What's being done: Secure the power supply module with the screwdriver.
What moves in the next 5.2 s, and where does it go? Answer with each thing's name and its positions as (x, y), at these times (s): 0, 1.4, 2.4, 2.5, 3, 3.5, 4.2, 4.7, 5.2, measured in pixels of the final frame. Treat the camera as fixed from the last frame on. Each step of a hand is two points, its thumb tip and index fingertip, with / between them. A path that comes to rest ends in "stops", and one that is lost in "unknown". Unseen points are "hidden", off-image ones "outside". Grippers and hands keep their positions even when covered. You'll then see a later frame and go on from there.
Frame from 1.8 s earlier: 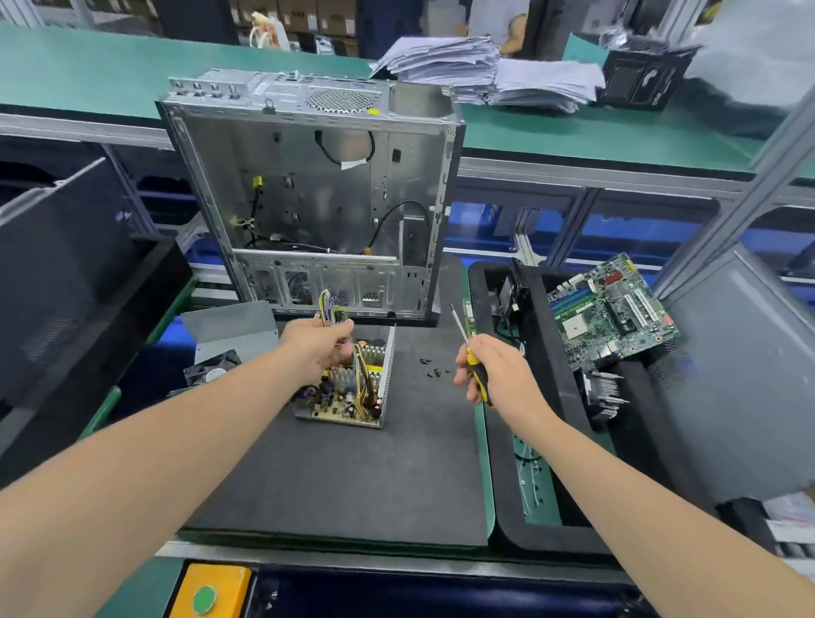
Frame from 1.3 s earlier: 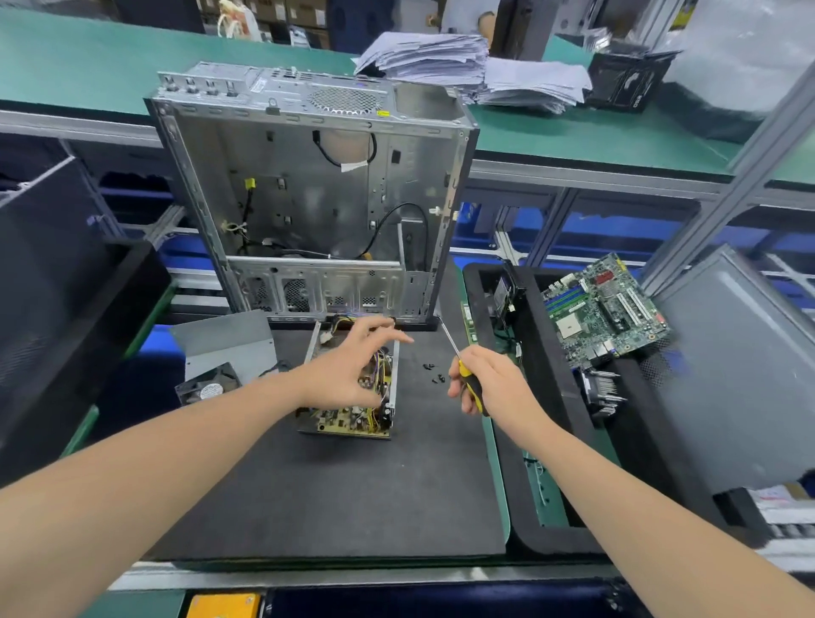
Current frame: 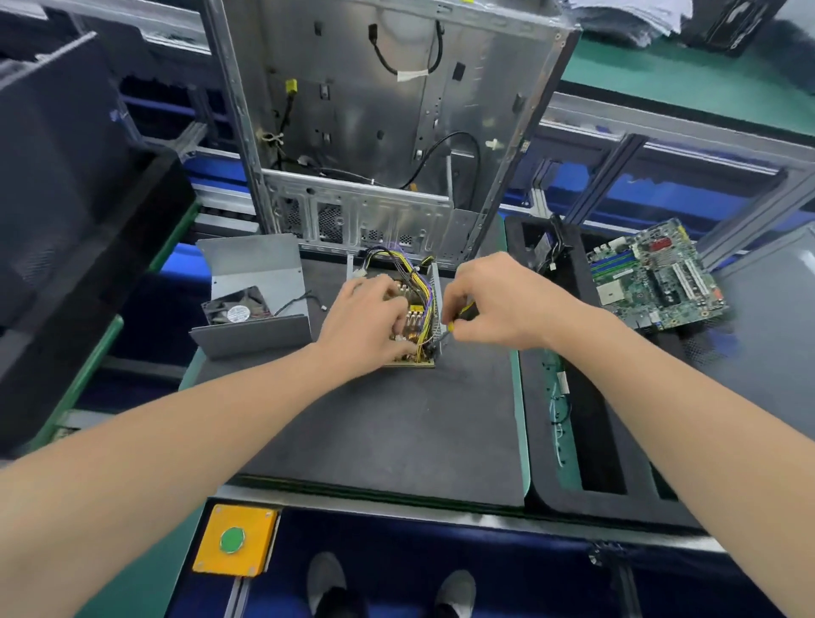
yellow and black screwdriver: (455, 321) (441, 327) (435, 322) (429, 332) (433, 318) hidden hidden (438, 330) hidden
left hand: (412, 350)/(391, 331) (434, 326)/(410, 302) (422, 335)/(417, 294) (420, 336)/(420, 301) (442, 340)/(437, 308) (443, 348)/(442, 325) (442, 344)/(441, 328) (440, 349)/(445, 323) (440, 344)/(432, 331)
right hand: (454, 324)/(445, 323) (445, 333)/(434, 334) (426, 323)/(431, 316) (425, 310)/(432, 303) (433, 326)/(427, 316) (427, 288)/(442, 295) (420, 287)/(439, 297) (421, 290)/(449, 303) (423, 299)/(439, 298)

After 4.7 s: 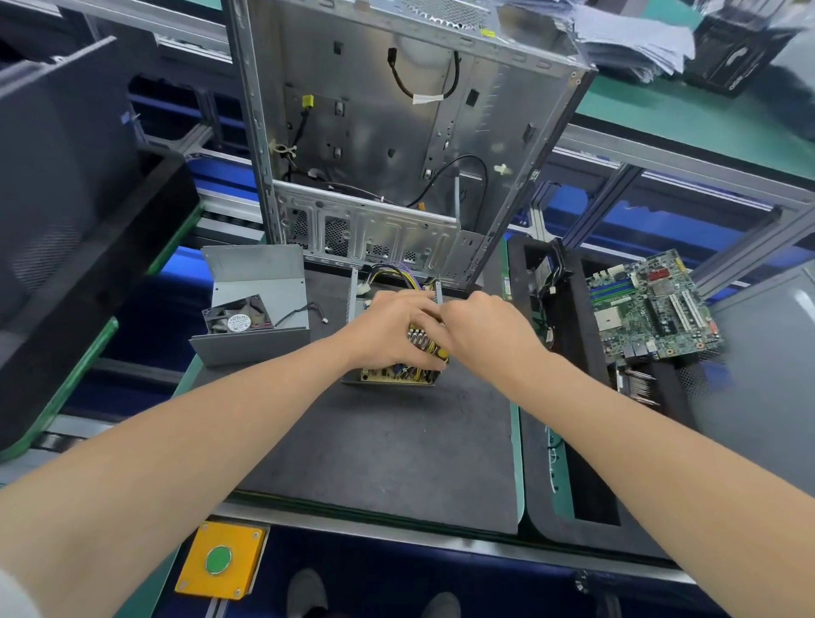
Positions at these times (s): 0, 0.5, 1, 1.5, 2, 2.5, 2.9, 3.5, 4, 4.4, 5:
open power supply module with cables: (399, 344) (400, 344) (397, 342) (398, 343) (399, 341) (401, 344) (410, 357) (427, 374) (418, 373) stops
yellow and black screwdriver: (442, 352) hidden hidden hidden (469, 321) (507, 387) (525, 402) (485, 327) (479, 313) (462, 313) (467, 312)
left hand: (442, 370)/(449, 345) (442, 365)/(434, 352) (441, 367)/(430, 355) (439, 363)/(433, 346) (386, 291)/(405, 289) (378, 312)/(381, 298) (383, 333)/(369, 326) (396, 366)/(374, 348) (393, 289)/(384, 310) (405, 288)/(401, 286) (444, 269)/(434, 271)
right hand: (427, 311)/(453, 325) (428, 320)/(443, 319) (444, 348)/(432, 341) (434, 338)/(436, 333) (451, 322)/(455, 314) (499, 347)/(497, 344) (510, 358)/(491, 360) (468, 329)/(468, 335) (470, 326)/(462, 328) (443, 329)/(430, 310) (424, 323)/(443, 317)

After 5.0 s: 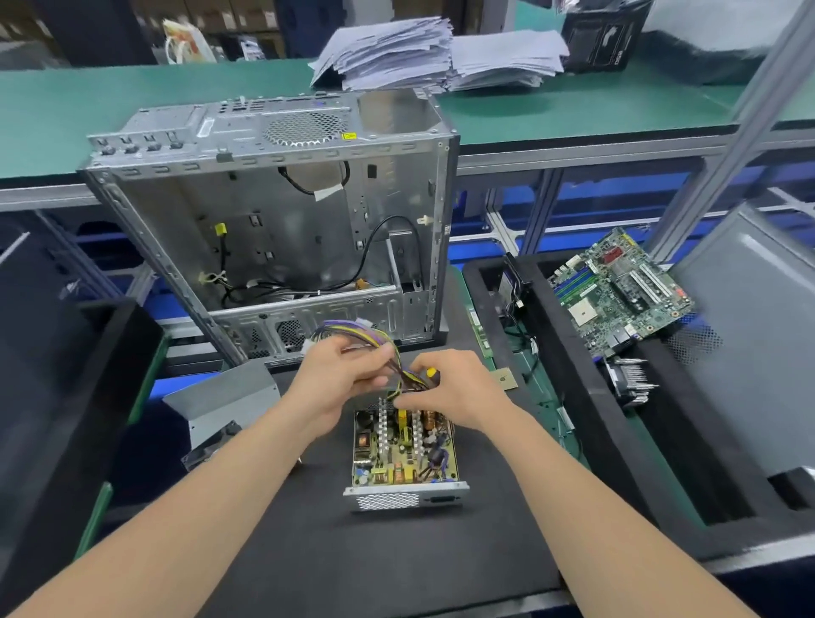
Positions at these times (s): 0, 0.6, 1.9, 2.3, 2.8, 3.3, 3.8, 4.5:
open power supply module with cables: (404, 452) (411, 453) (413, 451) (416, 456) (421, 457) (417, 458) stops
yellow and black screwdriver: (432, 375) (453, 369) (512, 407) (520, 414) (524, 414) (521, 410) (520, 407) (502, 396)
left hand: (390, 348)/(387, 346) (409, 415)/(418, 390) (450, 367)/(455, 366) (469, 382)/(468, 377) (480, 389)/(463, 363) (463, 401)/(457, 370) (467, 424)/(476, 394) (462, 372)/(445, 390)
right hand: (393, 400)/(411, 386) (425, 372)/(460, 386) (471, 362)/(476, 377) (481, 372)/(485, 386) (472, 368)/(485, 370) (471, 378)/(478, 371) (486, 368)/(491, 364) (474, 371)/(464, 365)

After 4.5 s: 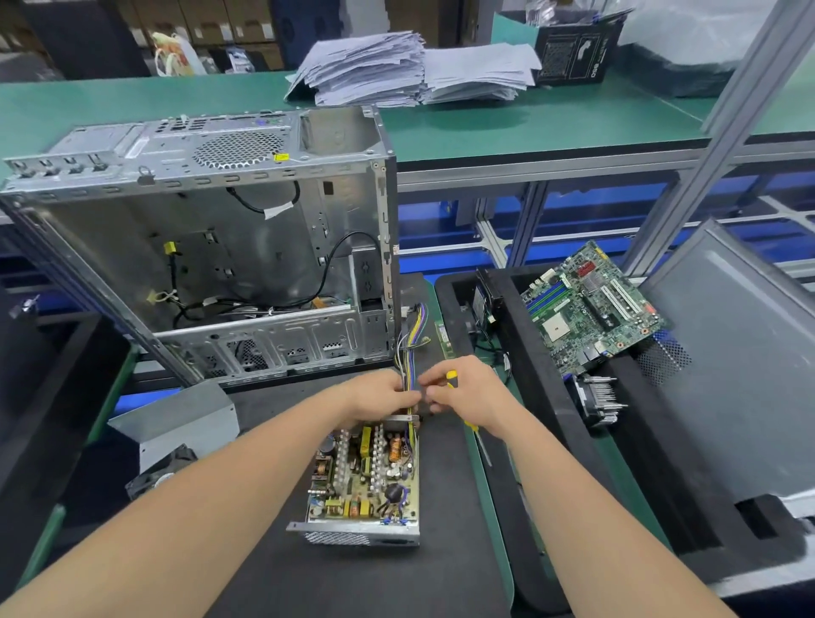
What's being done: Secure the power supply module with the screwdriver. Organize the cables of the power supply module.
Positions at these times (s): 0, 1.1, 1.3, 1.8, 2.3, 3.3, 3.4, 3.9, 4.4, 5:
open power supply module with cables: (362, 484) (353, 499) stops
yellow and black screwdriver: (469, 415) (427, 371) (414, 374) (406, 383) (401, 397) stops
small black cooling fan: (162, 473) (162, 473) (162, 473) (162, 473) (162, 473) (162, 473) (162, 473) (169, 475) (186, 469) (234, 407)
left hand: (421, 393)/(402, 412) (356, 391)/(345, 402) (342, 395)/(341, 411) (331, 396)/(294, 391) (347, 428)/(350, 418) (339, 419)/(342, 425) (324, 401)/(333, 421) (143, 464)/(164, 438) (182, 496)/(195, 445) (238, 442)/(249, 365)
right hand: (433, 392)/(423, 385) (439, 369)/(442, 366) (420, 376)/(426, 370) (414, 384)/(415, 379) (381, 420)/(379, 425) (342, 416)/(353, 416) (341, 412)/(356, 411) (311, 368)/(321, 389) (320, 394)/(306, 400) (298, 406)/(291, 378)

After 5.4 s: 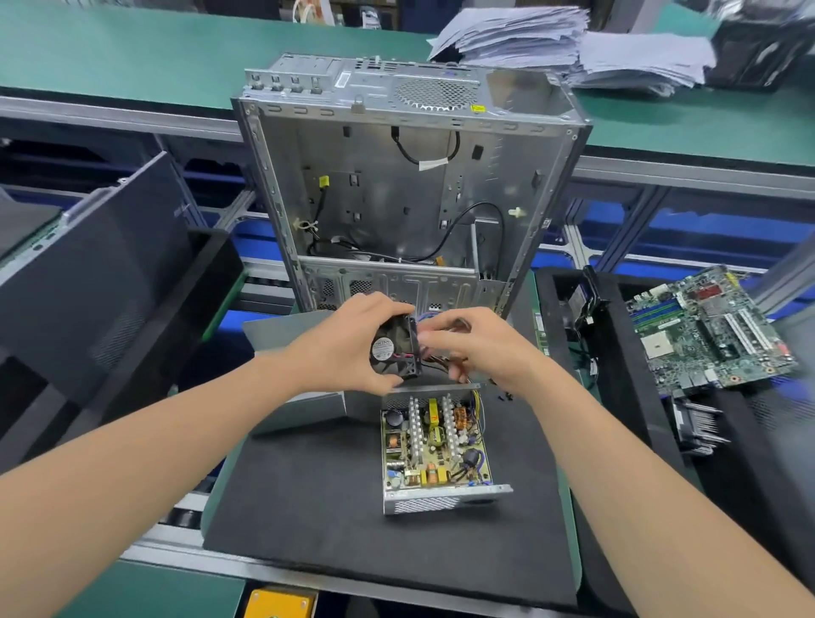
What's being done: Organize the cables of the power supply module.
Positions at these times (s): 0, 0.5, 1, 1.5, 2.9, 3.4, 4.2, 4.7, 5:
small black cooling fan: (392, 347) (407, 389) (413, 456) (423, 465) (420, 479) hidden hidden hidden hidden
left hand: (399, 382)/(412, 310) (410, 374)/(417, 358) (405, 450)/(413, 428) (431, 449)/(443, 435) (420, 473)/(428, 472) (485, 444)/(493, 442) (483, 450)/(481, 455) stops
right hand: (421, 340)/(419, 334) (432, 391)/(436, 382) (441, 453)/(441, 436) (453, 444)/(457, 453) (492, 465)/(500, 463) (501, 454)/(503, 455) (496, 467)/(495, 461) (493, 468)/(492, 459) (494, 468)/(486, 462)

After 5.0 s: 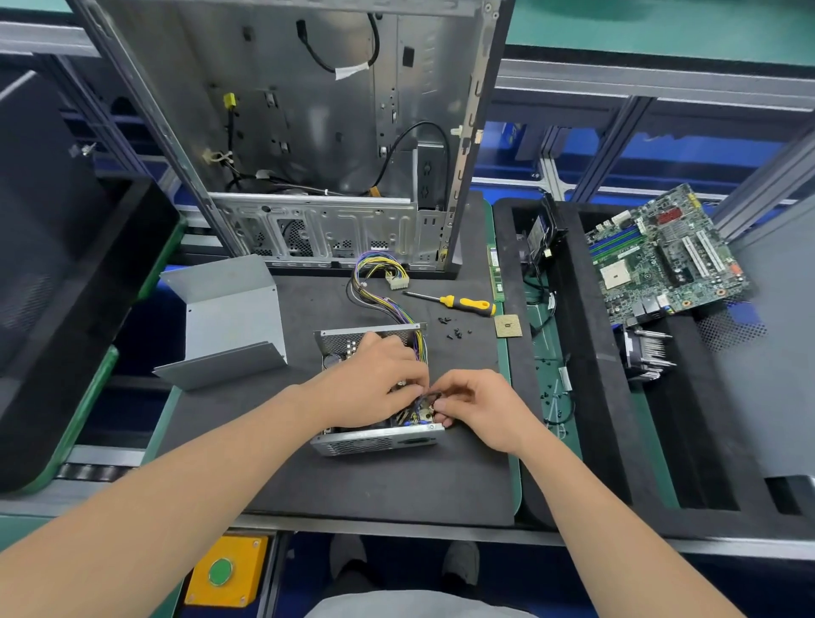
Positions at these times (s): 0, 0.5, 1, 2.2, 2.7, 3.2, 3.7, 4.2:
open power supply module with cables: (376, 398) (376, 396) (376, 396) (377, 399) (383, 388) (377, 380) (367, 389) (377, 423)
yellow and black screwdriver: (455, 302) (455, 302) (455, 302) (455, 302) (455, 302) (449, 300) (429, 293) (463, 300)
left hand: (422, 384)/(418, 392) (421, 383)/(416, 391) (421, 381)/(416, 394) (413, 377)/(424, 383) (391, 457)/(372, 416) (379, 394)/(356, 376) (375, 362)/(351, 374) (382, 439)/(342, 410)
right hand: (440, 405)/(430, 400) (427, 408)/(428, 404) (424, 415)/(430, 412) (423, 418)/(432, 416) (422, 418)/(438, 413) (470, 293)/(460, 287) (435, 291)/(435, 296) (365, 334)/(380, 332)

